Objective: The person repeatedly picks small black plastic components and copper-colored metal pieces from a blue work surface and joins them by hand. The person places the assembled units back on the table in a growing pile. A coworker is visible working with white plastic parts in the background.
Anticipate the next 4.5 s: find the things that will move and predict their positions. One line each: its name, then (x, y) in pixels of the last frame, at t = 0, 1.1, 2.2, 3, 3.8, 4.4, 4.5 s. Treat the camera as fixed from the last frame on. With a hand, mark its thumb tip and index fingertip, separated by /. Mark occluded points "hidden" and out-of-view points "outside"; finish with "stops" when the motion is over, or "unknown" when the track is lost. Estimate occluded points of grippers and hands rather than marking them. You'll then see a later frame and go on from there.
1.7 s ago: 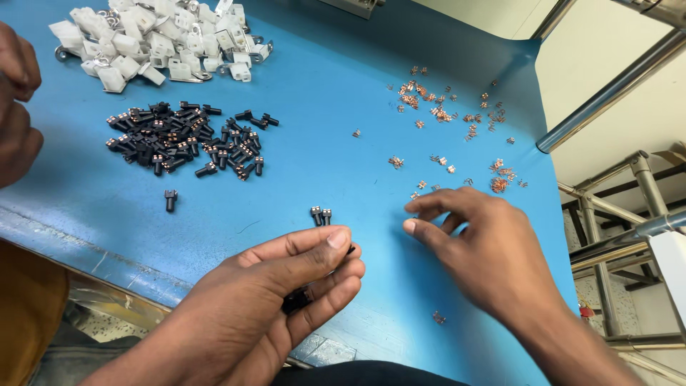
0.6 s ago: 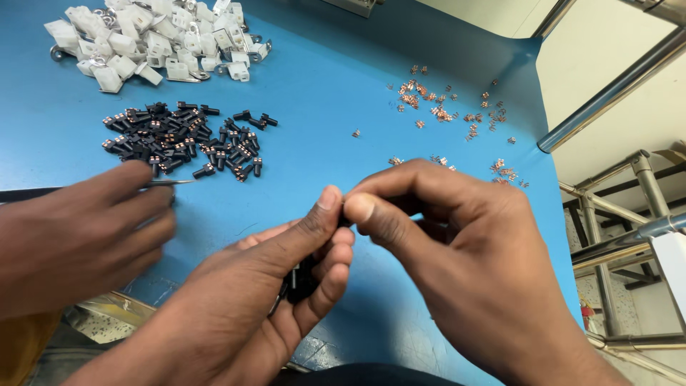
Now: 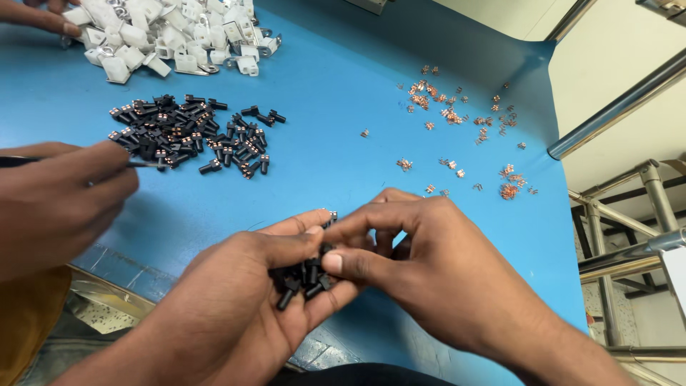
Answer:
handful of black plastic components: (300, 281) (312, 291) (270, 273) (312, 272) (291, 278) stops
black plastic component: (327, 250) hidden (356, 236) stops
black plastic component: hidden hidden hidden (373, 210) (371, 238) (383, 250) (383, 250)
small copper clip: hidden (402, 217) (368, 226) stops
left hand: (307, 235)/(330, 227) (350, 225)/(367, 235) (265, 226)/(276, 235) (346, 198)/(365, 223) (341, 218)/(367, 232) (302, 233)/(319, 240) (307, 224)/(326, 240)
right hand: (336, 261)/(328, 250) (427, 214)/(402, 215) (415, 203)/(429, 198) (406, 204)/(387, 198) (388, 210)/(366, 217) (390, 179)/(397, 185) (382, 139)/(387, 133)

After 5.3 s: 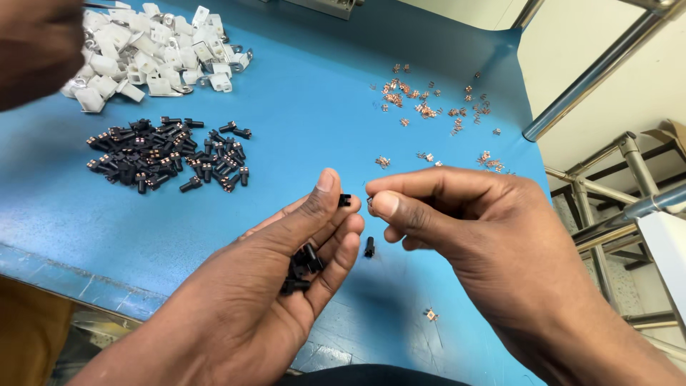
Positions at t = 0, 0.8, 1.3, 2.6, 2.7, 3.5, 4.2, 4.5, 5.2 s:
handful of black plastic components: (301, 270) (306, 282) (280, 272) (266, 300) (268, 297) (274, 288) (269, 284) (283, 294) (283, 297)
black plastic component: (344, 200) (337, 218) (362, 196) stops
black plastic component: hidden hidden (306, 231) (310, 249) (311, 245) (314, 237) (313, 234) (330, 235) (363, 242)
small copper clip: hidden hidden hidden (399, 211) (399, 211) (398, 235) (394, 215) (397, 204) hidden
left hand: (323, 190)/(336, 209) (316, 214)/(335, 235) (283, 223)/(298, 237) (293, 241)/(303, 250) (296, 235)/(308, 244) (299, 226)/(309, 238) (300, 222)/(306, 233) (306, 234)/(324, 247) (337, 240)/(354, 246)
right hand: (388, 207)/(379, 199) (352, 213)/(346, 204) (415, 163)/(386, 148) (472, 235)/(475, 217) (460, 229)/(462, 221) (403, 252)/(405, 232) (392, 216)/(404, 220) (405, 206)/(402, 211) (383, 228)/(369, 245)

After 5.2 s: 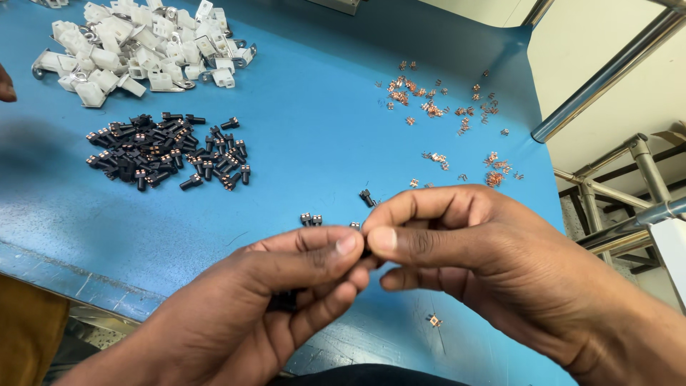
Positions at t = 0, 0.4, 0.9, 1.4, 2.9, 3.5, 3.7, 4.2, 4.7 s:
handful of black plastic components: (283, 300) (285, 283) (252, 297) (275, 284) (298, 264) (295, 252) (297, 259) (293, 268) (287, 327)
black plastic component: (366, 246) (348, 232) (342, 225) stops
black plastic component: hidden hidden hidden (307, 247) (340, 193) (341, 185) (349, 193) (334, 204) hidden
small copper clip: hidden hidden hidden (383, 220) (342, 192) (343, 179) (351, 190) hidden hidden
left hand: (339, 242)/(356, 249) (327, 229)/(341, 233) (267, 261)/(269, 242) (293, 227)/(313, 238) (319, 179)/(335, 197) (315, 173)/(332, 186) (326, 181)/(342, 192) (318, 193)/(328, 212) (307, 296)/(310, 259)
right hand: (387, 232)/(372, 248) (374, 244)/(359, 231) (364, 215)/(367, 218) (382, 223)/(389, 214) (361, 181)/(331, 190) (357, 169)/(327, 188) (368, 179)/(344, 191) (354, 213)/(335, 207) (400, 232)/(401, 222)

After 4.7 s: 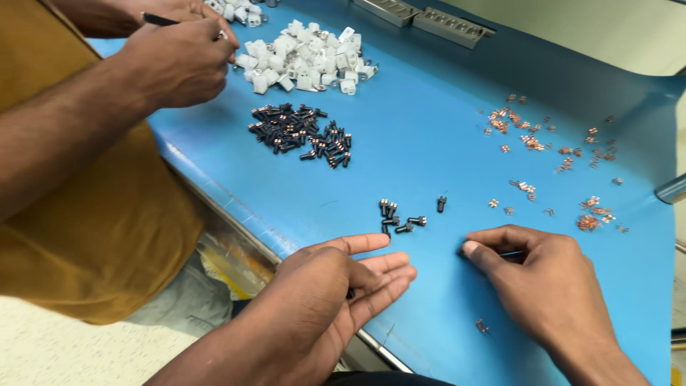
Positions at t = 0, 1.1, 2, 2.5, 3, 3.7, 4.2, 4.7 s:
handful of black plastic components: (350, 293) (335, 242) (321, 245) (314, 246) (322, 238) (334, 225) (356, 218) hidden
black plastic component: hidden (347, 211) (343, 215) (341, 217) (346, 218) (383, 202) (413, 185) (415, 188)
left hand: (374, 272)/(383, 247) (339, 195)/(356, 212) (334, 191)/(336, 216) (342, 200)/(349, 223) (338, 204)/(350, 219) (369, 189)/(380, 211) (390, 178)/(408, 190) (388, 183)/(410, 192)
right hand: (472, 249)/(475, 243) (442, 241)/(454, 242) (437, 222)/(447, 216) (444, 248)/(450, 233) (444, 245)/(447, 235) (513, 212)/(521, 210) (489, 178)/(485, 187) (430, 169)/(412, 178)

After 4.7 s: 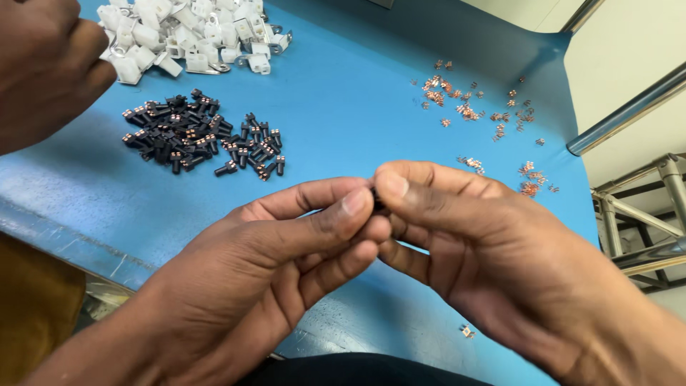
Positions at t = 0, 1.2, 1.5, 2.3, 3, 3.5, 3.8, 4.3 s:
black plastic component: hidden (393, 217) (411, 181) (401, 231) hidden hidden hidden hidden
small copper clip: hidden (436, 173) (410, 174) hidden hidden hidden hidden hidden
left hand: (343, 199)/(368, 201) (371, 203)/(387, 207) (373, 190)/(391, 171) (371, 223)/(380, 228) (319, 223)/(323, 236) (441, 79)/(422, 102) (73, 159)/(60, 138) (148, 229)/(147, 213)
right hand: (396, 177)/(372, 189) (465, 169)/(431, 176) (435, 151)/(405, 169) (418, 211)/(400, 213) (534, 301)/(528, 276) (486, 291)/(494, 289) (491, 291)/(493, 278) (495, 295)/(500, 282)

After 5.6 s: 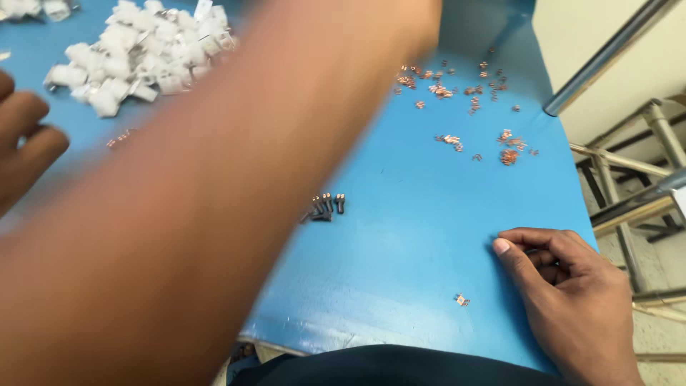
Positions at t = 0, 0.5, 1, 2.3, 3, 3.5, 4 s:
handful of black plastic components: hidden (357, 237) (347, 245) (347, 254) (307, 257) (327, 264) (333, 264)
black plastic component: hidden hidden (393, 182) (413, 199) (371, 196) stops
black plastic component: hidden hidden hidden hidden hidden (361, 222) (383, 197)
small copper clip: (462, 299) (462, 299) (462, 299) (462, 299) (462, 299) (458, 298) (453, 253)
left hand: outside/(2, 27) (346, 195)/(363, 205) (368, 172)/(379, 197) (389, 186)/(409, 201) (305, 216)/(328, 222) (349, 191)/(369, 217) (356, 196)/(368, 211)
right hand: (505, 247)/(508, 241) (494, 241)/(497, 234) (505, 193)/(476, 193) (422, 176)/(412, 203) (425, 180)/(426, 175) (449, 305)/(444, 288) (470, 260)/(470, 256)

